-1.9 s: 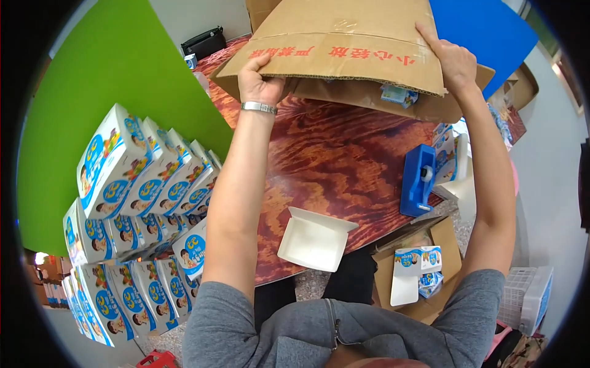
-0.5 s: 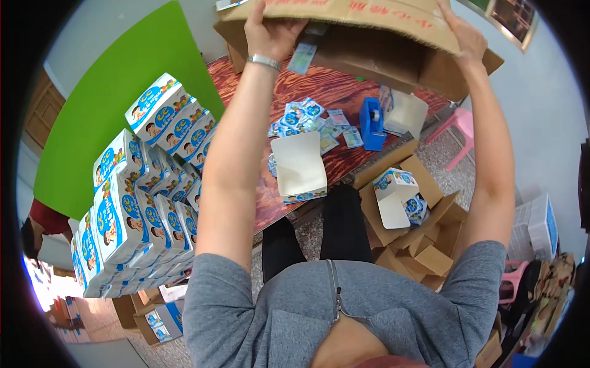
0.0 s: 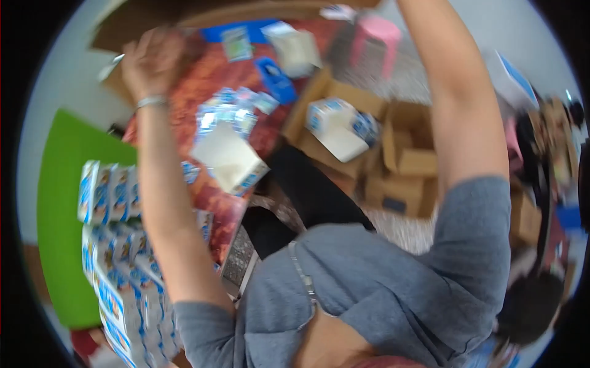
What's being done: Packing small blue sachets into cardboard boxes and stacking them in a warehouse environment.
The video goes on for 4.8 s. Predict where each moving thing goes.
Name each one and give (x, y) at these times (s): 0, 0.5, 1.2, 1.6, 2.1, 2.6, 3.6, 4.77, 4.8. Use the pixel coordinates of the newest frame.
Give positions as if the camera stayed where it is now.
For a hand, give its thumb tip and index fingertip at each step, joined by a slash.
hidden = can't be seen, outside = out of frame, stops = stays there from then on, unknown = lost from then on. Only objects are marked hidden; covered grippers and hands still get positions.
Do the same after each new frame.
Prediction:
large brown cardboard carton: (230, 11) (386, 70) (447, 120) (405, 118) (361, 94) stops
open white display box: (232, 161) (232, 161) (232, 161) (232, 161) (216, 176) (207, 190) (208, 179) (225, 199) (224, 200)
stack of blue sachets: hidden hidden hidden hidden hidden (256, 133) (240, 102) (219, 165) (220, 167)
left hand: (124, 49)/(147, 37) (185, 78)/(200, 71) (192, 123)/(195, 118) (231, 175)/(221, 165) (232, 200)/(231, 192) (228, 211)/(226, 201) (226, 199)/(224, 189) (244, 223)/(239, 210) (244, 223)/(239, 210)

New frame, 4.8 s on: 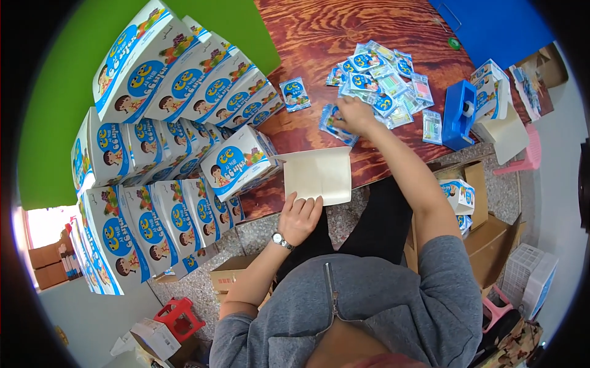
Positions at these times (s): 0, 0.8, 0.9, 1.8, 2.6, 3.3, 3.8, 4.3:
open white display box: (317, 175) (300, 122) stops
stack of blue sachets: (336, 124) (361, 141) (365, 142) (377, 167) (380, 164) stops
handful of blue sachets: hidden hidden hidden hidden (338, 94) (360, 44) (341, 37) (382, 47)
left hand: (313, 211)/(320, 198) (327, 177)/(333, 159) (345, 188)/(351, 170) (367, 175)/(368, 162) stops
right hand: (337, 116)/(342, 101) (367, 151)/(362, 127) (371, 152)/(368, 129) (361, 120)/(354, 106) (341, 101)/(345, 85) (364, 51)/(354, 36) (344, 46)/(340, 31) (378, 51)/(386, 36)

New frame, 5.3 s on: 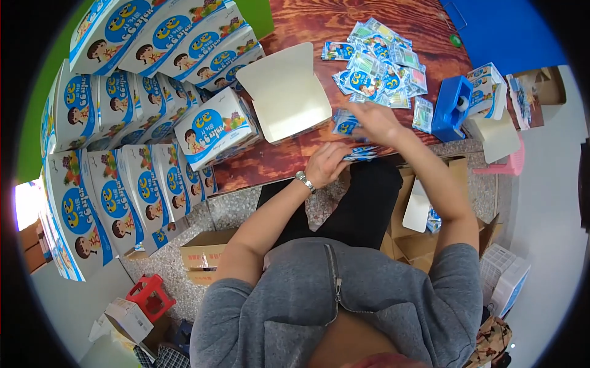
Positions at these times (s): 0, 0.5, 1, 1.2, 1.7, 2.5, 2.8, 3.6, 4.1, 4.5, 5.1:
stack of blue sachets: (360, 154) (357, 157) (354, 151) (354, 150) (353, 141) (361, 144) (364, 143) (355, 149) stops
handful of blue sachets: (348, 122) (355, 141) hidden hidden hidden hidden hidden hidden hidden hidden hidden
handful of blue sachets: hidden hidden hidden hidden hidden hidden (425, 109) (364, 84) (357, 83) (359, 64) (363, 103)
left hand: (347, 162)/(351, 152) (344, 166)/(349, 155) (341, 166)/(347, 155) (340, 167)/(347, 156) (344, 155)/(347, 145) (349, 155)/(362, 124) (347, 158)/(356, 136) (335, 166)/(346, 142) stops
right hand: (357, 129)/(346, 101) (364, 155)/(355, 130) (365, 157)/(362, 133) (362, 156)/(359, 131) (361, 164)/(355, 121) (361, 157)/(360, 119) (407, 114)/(416, 105) (365, 91)/(368, 82) (361, 95)/(366, 77) (363, 69)/(365, 54) (367, 115)/(366, 91)

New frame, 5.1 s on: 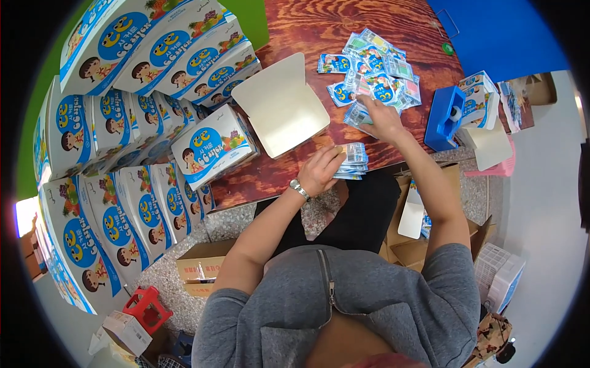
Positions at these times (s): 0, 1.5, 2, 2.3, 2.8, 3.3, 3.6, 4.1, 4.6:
stack of blue sachets: (350, 161) (347, 158) (346, 158) (346, 156) (346, 155) (356, 156) (351, 148) (347, 144) (357, 135)
handful of blue sachets: (358, 115) (361, 128) (360, 126) (361, 125) (373, 83) (348, 128) hidden hidden hidden
left hand: (333, 178)/(344, 154) (336, 176)/(342, 148) (334, 176)/(349, 158) (333, 173)/(351, 158) (333, 173)/(349, 155) (342, 171)/(352, 142) (345, 165)/(338, 128) (340, 162)/(346, 125) (305, 162)/(310, 145)
right hand: (362, 126)/(361, 102) (364, 140)/(364, 118) (363, 139)/(363, 116) (363, 137)/(364, 115) (371, 93)/(384, 76) (355, 137)/(347, 111) (355, 163)/(346, 125) (350, 171)/(346, 124) (355, 154)/(361, 107)

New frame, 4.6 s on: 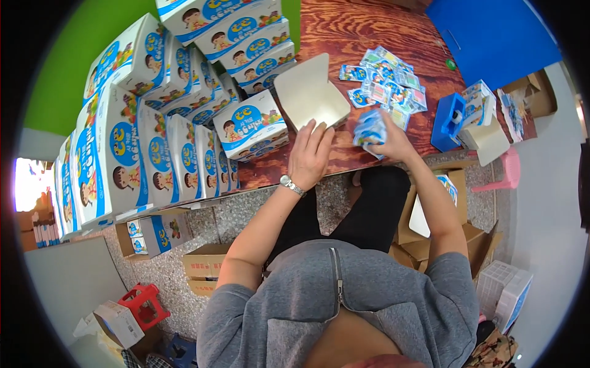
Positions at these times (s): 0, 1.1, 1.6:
open white display box: (313, 96) (304, 108) (306, 108)
stack of blue sachets: (371, 131) (307, 118) (307, 118)
left hand: (327, 147)/(332, 130) (319, 152)/(323, 144) (358, 159)/(364, 143)
right hand: (369, 146)/(374, 106) (342, 99)/(342, 82) (376, 116)/(383, 98)

